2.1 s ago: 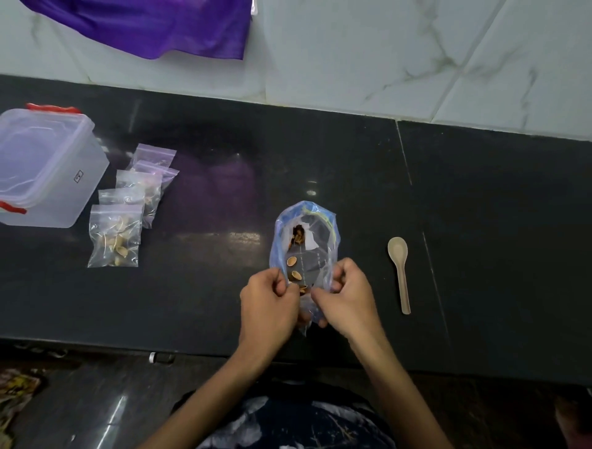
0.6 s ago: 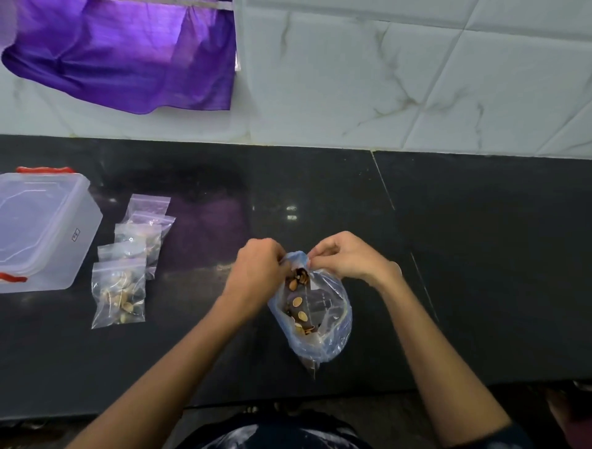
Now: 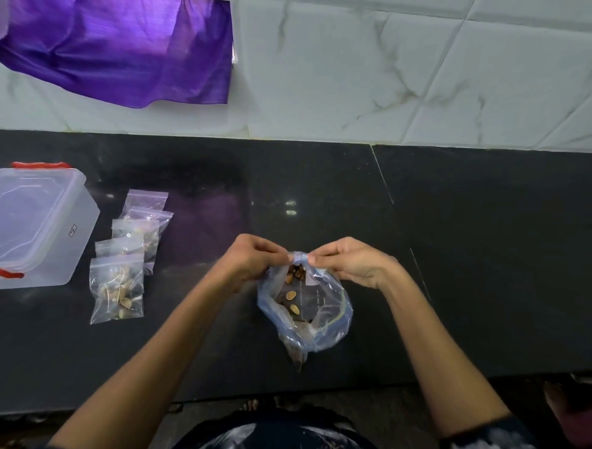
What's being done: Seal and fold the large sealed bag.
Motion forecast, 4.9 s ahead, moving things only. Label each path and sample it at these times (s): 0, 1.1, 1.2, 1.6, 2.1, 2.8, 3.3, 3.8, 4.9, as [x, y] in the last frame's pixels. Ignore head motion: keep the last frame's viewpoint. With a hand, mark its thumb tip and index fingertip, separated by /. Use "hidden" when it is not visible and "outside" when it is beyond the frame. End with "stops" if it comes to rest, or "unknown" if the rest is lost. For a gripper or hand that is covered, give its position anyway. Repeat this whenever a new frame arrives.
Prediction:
large clear zip bag of nuts with blue seal: [303, 305] [291, 285] [298, 288] [304, 286] [300, 284] [300, 289] [286, 288] [289, 301] [285, 285]
left hand: [293, 258]/[289, 258] [264, 258]/[261, 252] [254, 282]/[261, 275] [283, 292]/[283, 291] [298, 305]/[284, 289] [293, 311]/[264, 273] [282, 220]/[279, 253] [285, 249]/[290, 258] [266, 240]/[276, 254]
right hand: [306, 262]/[302, 261] [319, 271]/[321, 250] [321, 295]/[315, 272] [318, 285]/[328, 279] [306, 307]/[315, 290] [318, 312]/[330, 293] [318, 217]/[302, 247] [298, 253]/[285, 233] [310, 256]/[313, 241]

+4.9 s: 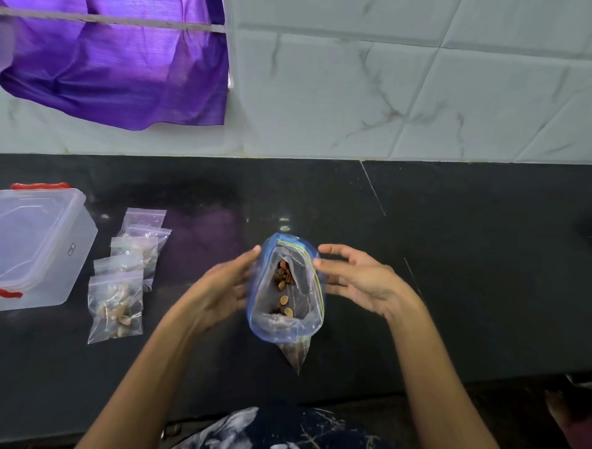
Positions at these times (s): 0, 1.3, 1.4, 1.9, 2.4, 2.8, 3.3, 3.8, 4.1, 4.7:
large clear zip bag of nuts with blue seal: [286, 295] [286, 286] [288, 275] [283, 272] [282, 292] [275, 295] [276, 306] [296, 296] [305, 296] [311, 284]
left hand: [266, 251]/[275, 265] [261, 288]/[249, 292] [260, 281]/[247, 279] [297, 301]/[303, 333] [262, 294]/[271, 324] [259, 280]/[287, 300] [240, 247]/[226, 251] [270, 264]/[267, 252] [246, 252]/[248, 241] [258, 297]/[263, 291]
right hand: [309, 265]/[311, 251] [333, 277]/[319, 265] [325, 274]/[320, 260] [300, 305]/[314, 274] [320, 306]/[311, 285] [317, 288]/[333, 269] [321, 304]/[331, 286] [305, 275]/[297, 237] [269, 256]/[256, 248] [284, 225]/[273, 229]

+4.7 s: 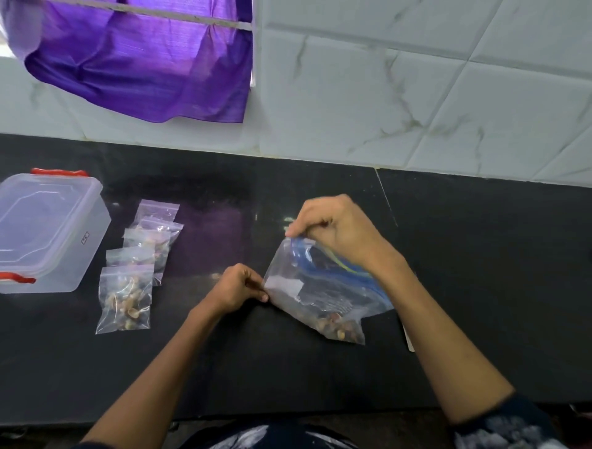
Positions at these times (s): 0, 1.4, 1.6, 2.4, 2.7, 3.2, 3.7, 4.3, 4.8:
large clear zip bag of nuts with blue seal: [322, 293] [307, 268] [302, 262] [310, 254] [296, 264] [297, 265] stops
left hand: [266, 300]/[272, 295] [323, 323]/[322, 327] [314, 317]/[316, 324] [296, 265]/[275, 273] [264, 253]/[255, 280] [279, 264]/[273, 239] [286, 263]/[254, 225] [274, 264]/[258, 222] [288, 272]/[252, 224]
right hand: [300, 232]/[290, 236] [367, 266]/[362, 266] [376, 233]/[364, 239] [333, 249]/[328, 271] [329, 256]/[337, 268] [282, 262]/[286, 238] [276, 249]/[270, 227] [269, 251]/[263, 224] [302, 245]/[298, 220]

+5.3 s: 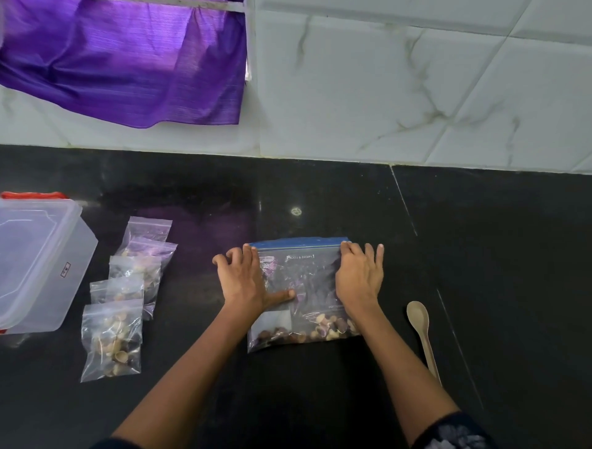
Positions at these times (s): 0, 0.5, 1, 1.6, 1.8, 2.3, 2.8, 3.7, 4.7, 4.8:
large clear zip bag of nuts with blue seal: [302, 293] [302, 292] [307, 290] [306, 287] [305, 287] [307, 281] [307, 274] [300, 249] [215, 267] [207, 269]
left hand: [295, 289]/[250, 242] [270, 261]/[246, 245] [267, 260]/[240, 247] [256, 254]/[239, 233] [282, 348]/[286, 318] [262, 294]/[262, 286] [267, 302]/[268, 293] [275, 237]/[272, 234] [200, 266]/[201, 260] [189, 270]/[189, 263]
right hand: [349, 260]/[349, 236] [347, 260]/[347, 244] [330, 263]/[343, 246] [346, 257]/[349, 221] [348, 348]/[337, 307] [351, 293]/[345, 286] [342, 303]/[335, 284] [331, 238]/[325, 230] [215, 271]/[227, 259] [203, 276]/[214, 259]

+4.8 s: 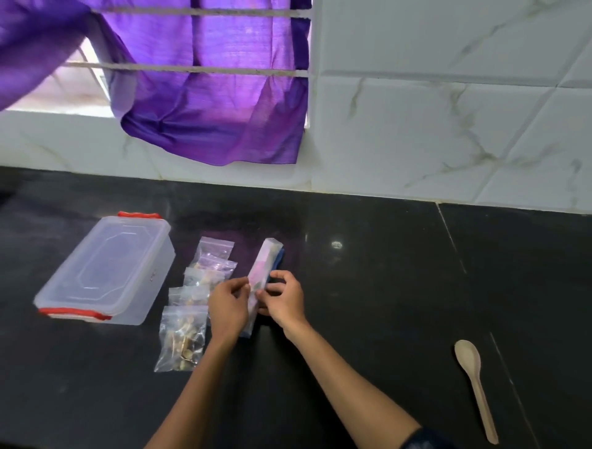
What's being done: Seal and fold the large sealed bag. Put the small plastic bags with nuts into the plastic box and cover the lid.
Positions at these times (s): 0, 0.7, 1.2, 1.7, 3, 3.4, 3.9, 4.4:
large clear zip bag of nuts with blue seal: [260, 286] [246, 278] [241, 289] stops
clear plastic box with red latches: [111, 278] [111, 278] [111, 278] [123, 276] [323, 358] [325, 355] stops
clear plastic box lid: [105, 264] [105, 264] [105, 264] [125, 265] [326, 350] [327, 348] stops
left hand: [246, 285]/[246, 279] [235, 296]/[239, 299] [118, 303]/[86, 300] [84, 293]/[64, 299] [264, 340]/[256, 312] [259, 338]/[260, 343] [250, 350]/[258, 359] [269, 345]/[247, 325]
right hand: [257, 292]/[267, 277] [245, 290]/[255, 271] [190, 238]/[195, 222] [140, 220]/[147, 209] [386, 363]/[398, 341] [387, 363]/[399, 338] [388, 362]/[400, 338] [390, 357]/[399, 337]

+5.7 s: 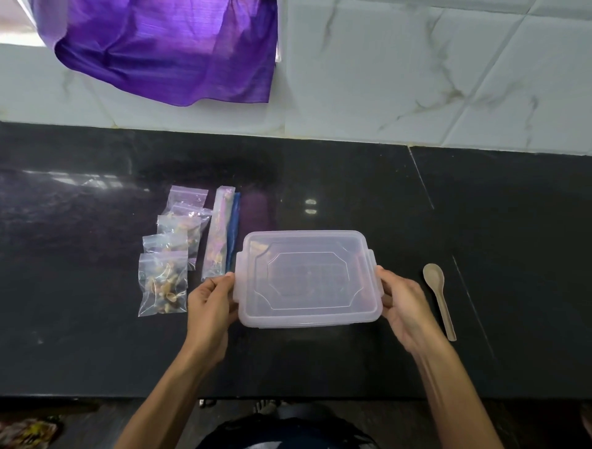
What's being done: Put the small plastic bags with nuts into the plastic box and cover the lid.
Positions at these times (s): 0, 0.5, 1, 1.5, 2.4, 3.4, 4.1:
large clear zip bag of nuts with blue seal: [221, 233] [221, 233] [221, 233] [221, 233] [221, 233] [224, 236] [304, 241]
clear plastic box lid: [308, 278] [305, 274] [308, 270] [309, 225] [300, 212] stops
left hand: [230, 276]/[243, 280] [230, 275]/[245, 278] [233, 271]/[250, 276] [220, 218]/[231, 227] [250, 215]/[247, 215] [215, 270]/[204, 271] [244, 238]/[230, 231]
right hand: [374, 269]/[362, 273] [372, 266]/[357, 268] [378, 266]/[380, 275] [385, 230]/[380, 237] [346, 211]/[346, 218] [219, 214]/[235, 204] [349, 232]/[357, 217]

